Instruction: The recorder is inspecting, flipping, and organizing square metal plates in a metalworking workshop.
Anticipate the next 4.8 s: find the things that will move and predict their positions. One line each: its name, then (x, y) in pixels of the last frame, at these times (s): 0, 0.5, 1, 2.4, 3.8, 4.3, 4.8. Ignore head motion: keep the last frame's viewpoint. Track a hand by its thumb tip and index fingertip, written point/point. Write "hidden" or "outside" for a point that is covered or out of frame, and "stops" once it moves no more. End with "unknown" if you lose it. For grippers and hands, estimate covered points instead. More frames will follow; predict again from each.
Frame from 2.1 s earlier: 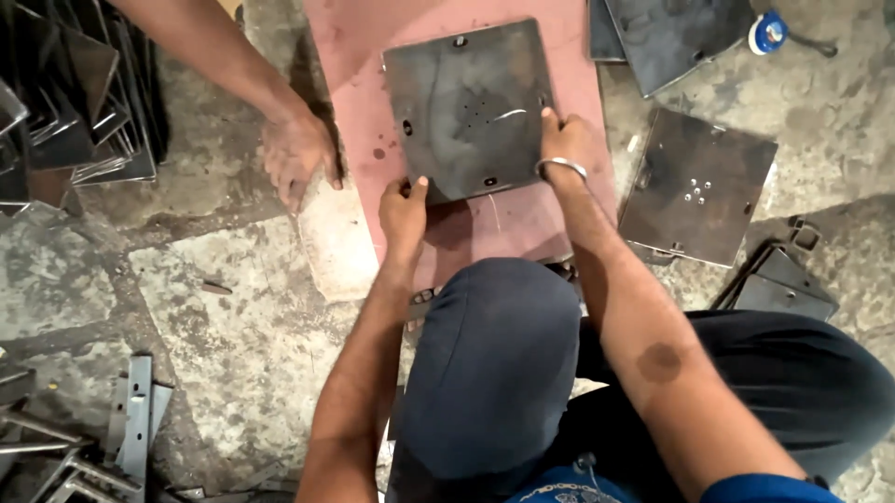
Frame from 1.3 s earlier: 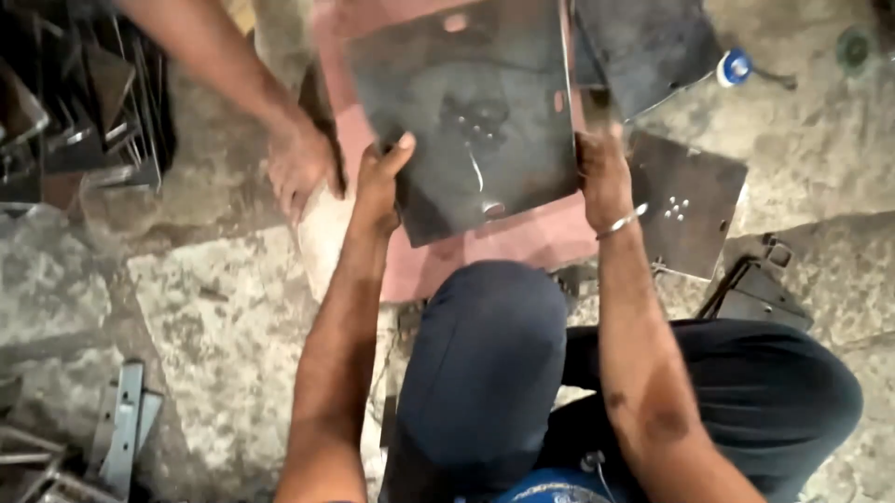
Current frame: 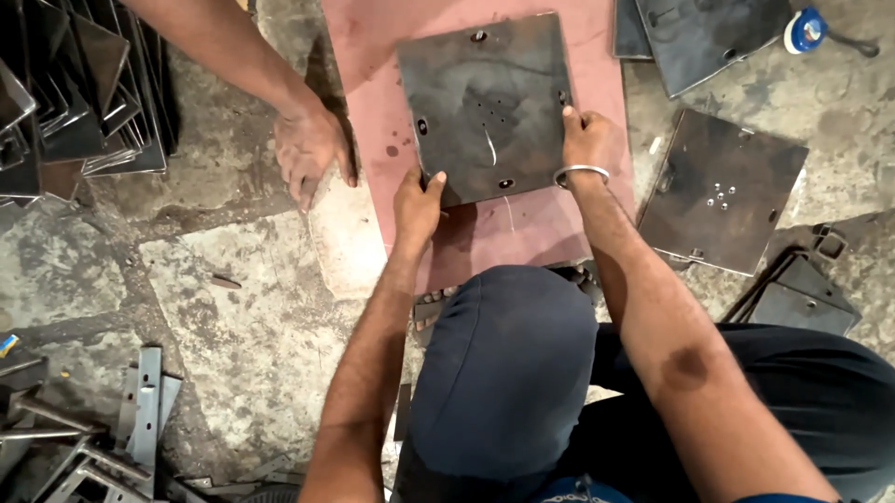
square dark metal plate with slots: (487, 109) (496, 110) (507, 118) (509, 135) outside hidden hidden
left hand: (441, 173)/(435, 171) (447, 176)/(421, 169) (461, 169)/(438, 168) (460, 193)/(449, 185) (450, 226)/(453, 205) (323, 236)/(319, 230) (472, 193)/(471, 170)
right hand: (566, 108)/(575, 134) (562, 121)/(577, 128) (565, 119)/(578, 126) (583, 121)/(586, 144) outside outside (795, 179)/(825, 169)

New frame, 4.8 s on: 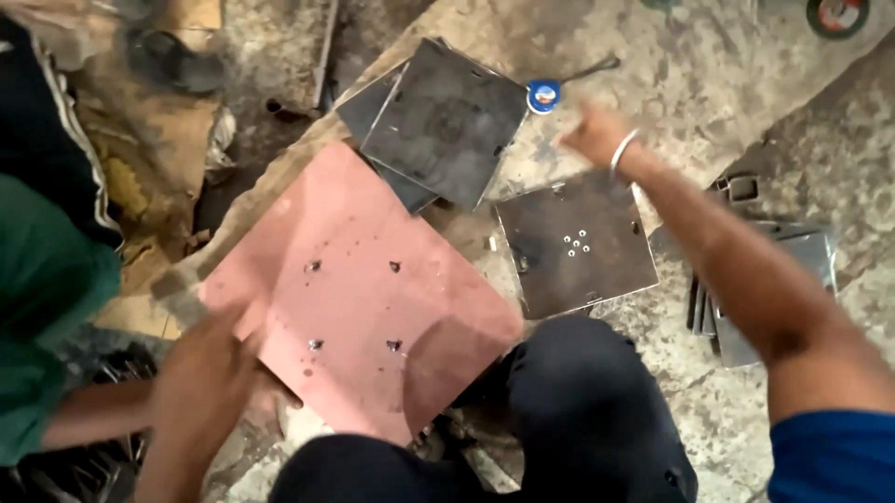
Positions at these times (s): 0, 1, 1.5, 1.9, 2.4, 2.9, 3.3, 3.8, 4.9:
left hand: (291, 377)/(297, 352) (481, 235)/(476, 226) (458, 230)/(448, 218) (425, 213)/(406, 191) (406, 171)/(424, 154) (395, 162)/(420, 145) (396, 175)/(421, 166) (414, 185)/(431, 184) (404, 173)/(410, 168)
right hand: (559, 132)/(579, 103) (473, 188)/(463, 148) (524, 194)/(517, 182) (498, 203)/(511, 193) (410, 175)/(403, 153) (382, 155)/(402, 178) (407, 182)/(392, 170) (402, 196)/(399, 180) (594, 110)/(600, 108)

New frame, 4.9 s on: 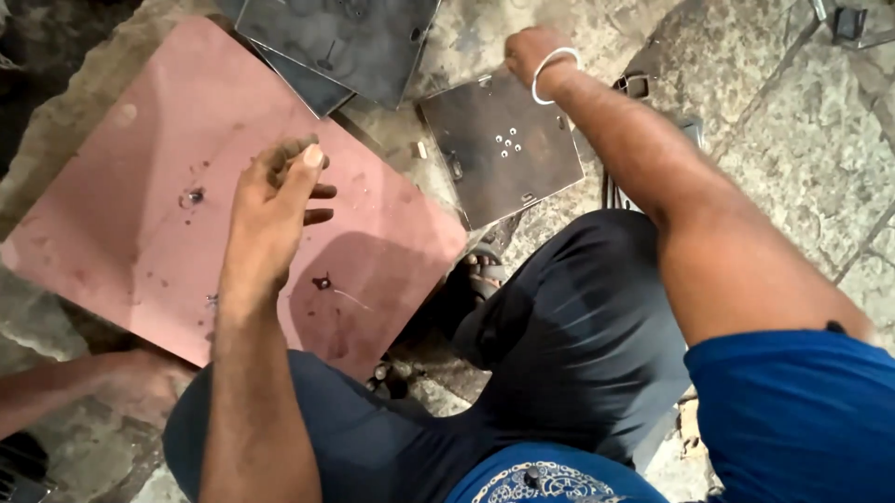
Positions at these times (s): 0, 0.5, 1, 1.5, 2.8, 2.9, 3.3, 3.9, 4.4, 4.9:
left hand: (310, 153)/(312, 142) (317, 145)/(319, 131) (317, 139)/(318, 127) (336, 141)/(335, 133) (429, 63)/(439, 68) (431, 86)/(440, 83) (415, 133)/(427, 112) (366, 131)/(404, 166) (367, 126)/(407, 163) (417, 135)/(411, 148)
right hand: (509, 64)/(513, 61) (494, 62)/(499, 59) (501, 49)/(502, 46) (510, 102)/(523, 78) (422, 83)/(423, 40) (424, 89)/(426, 48) (413, 121)/(414, 90) (388, 154)/(379, 151) (388, 150)/(388, 158) (405, 127)/(403, 133)

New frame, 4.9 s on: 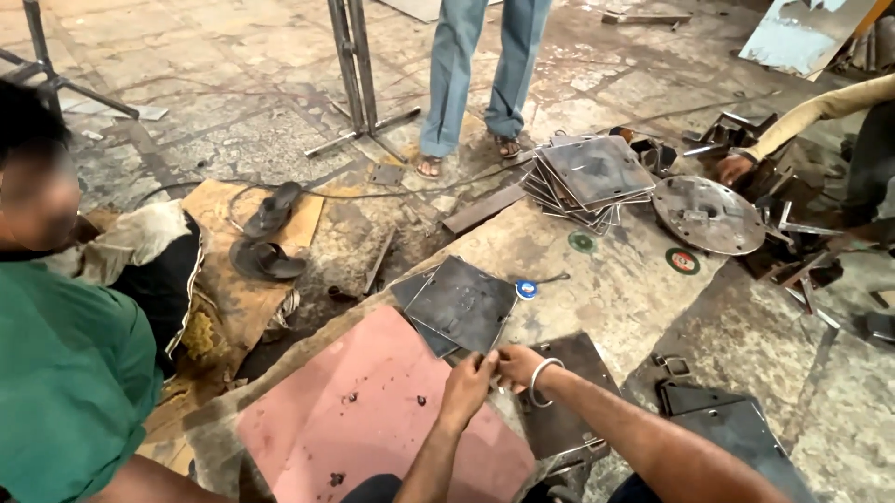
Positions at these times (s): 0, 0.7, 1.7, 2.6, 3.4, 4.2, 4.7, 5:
left hand: (494, 353)/(492, 368) (486, 349)/(493, 335) (441, 327)/(453, 361) (444, 328)/(457, 360) (439, 330)/(452, 364) (473, 351)/(484, 372) stops
right hand: (491, 363)/(490, 369) (471, 362)/(470, 366) (477, 338)/(470, 340) (472, 350)/(471, 343) (471, 349)/(461, 352) (476, 351)/(473, 358) (480, 343)/(474, 350) (483, 340)/(475, 351)

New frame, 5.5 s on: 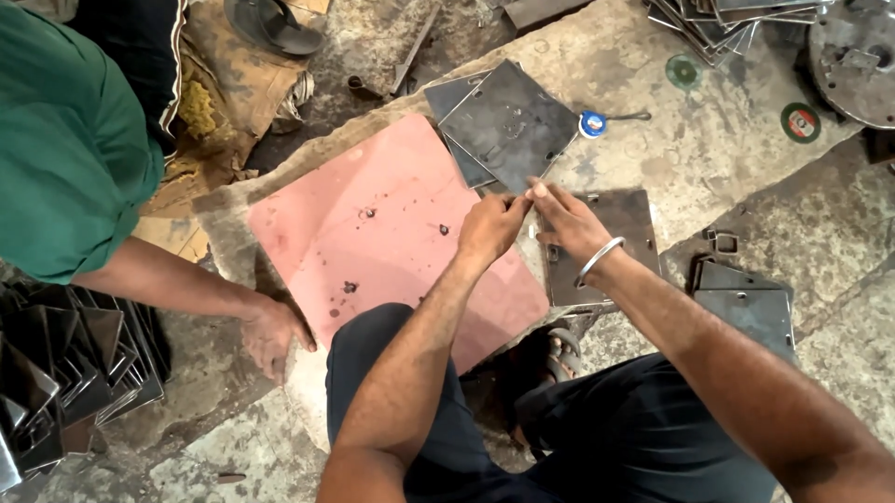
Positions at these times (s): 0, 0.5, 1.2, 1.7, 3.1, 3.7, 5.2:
left hand: (531, 193)/(522, 214) (527, 193)/(518, 217) (527, 194)/(519, 216) (527, 195)/(518, 220) (528, 196)/(516, 222) (527, 197)/(517, 220) (523, 207)/(512, 231)
right hand: (542, 188)/(537, 175) (536, 195)/(536, 179) (531, 200)/(539, 180) (532, 203)/(542, 178) (530, 206)/(538, 185) (529, 209)/(538, 184) (518, 230)/(514, 238)

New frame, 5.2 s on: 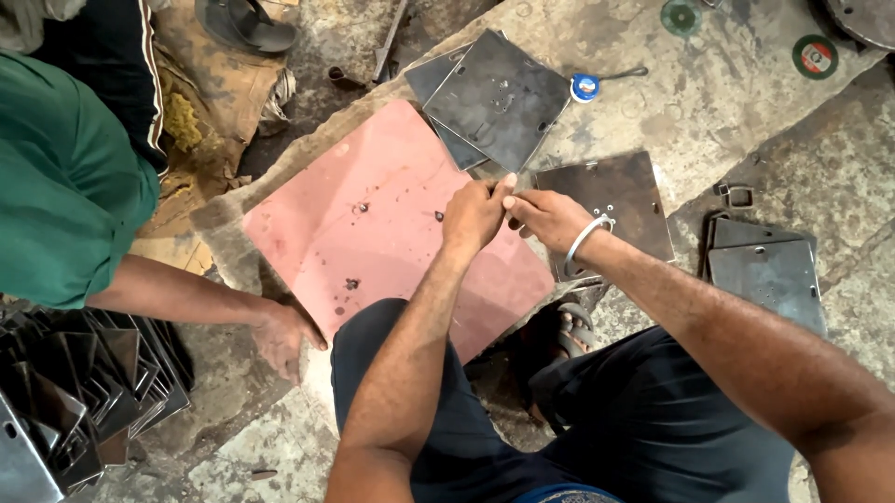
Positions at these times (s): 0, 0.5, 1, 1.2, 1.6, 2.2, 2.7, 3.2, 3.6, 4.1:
left hand: (512, 177)/(504, 202) (512, 176)/(503, 200) (510, 177)/(503, 201) (510, 178)/(504, 200) (508, 177)/(502, 195) (493, 180)/(488, 205) (480, 175)/(480, 196) (474, 175)/(473, 198) stops
right hand: (508, 202)/(507, 210) (508, 201)/(517, 170) (508, 202)/(514, 172) (507, 203)/(513, 174) (507, 202)/(517, 166) (490, 204)/(503, 176) (486, 202)/(495, 178) (484, 202)/(488, 191) stops

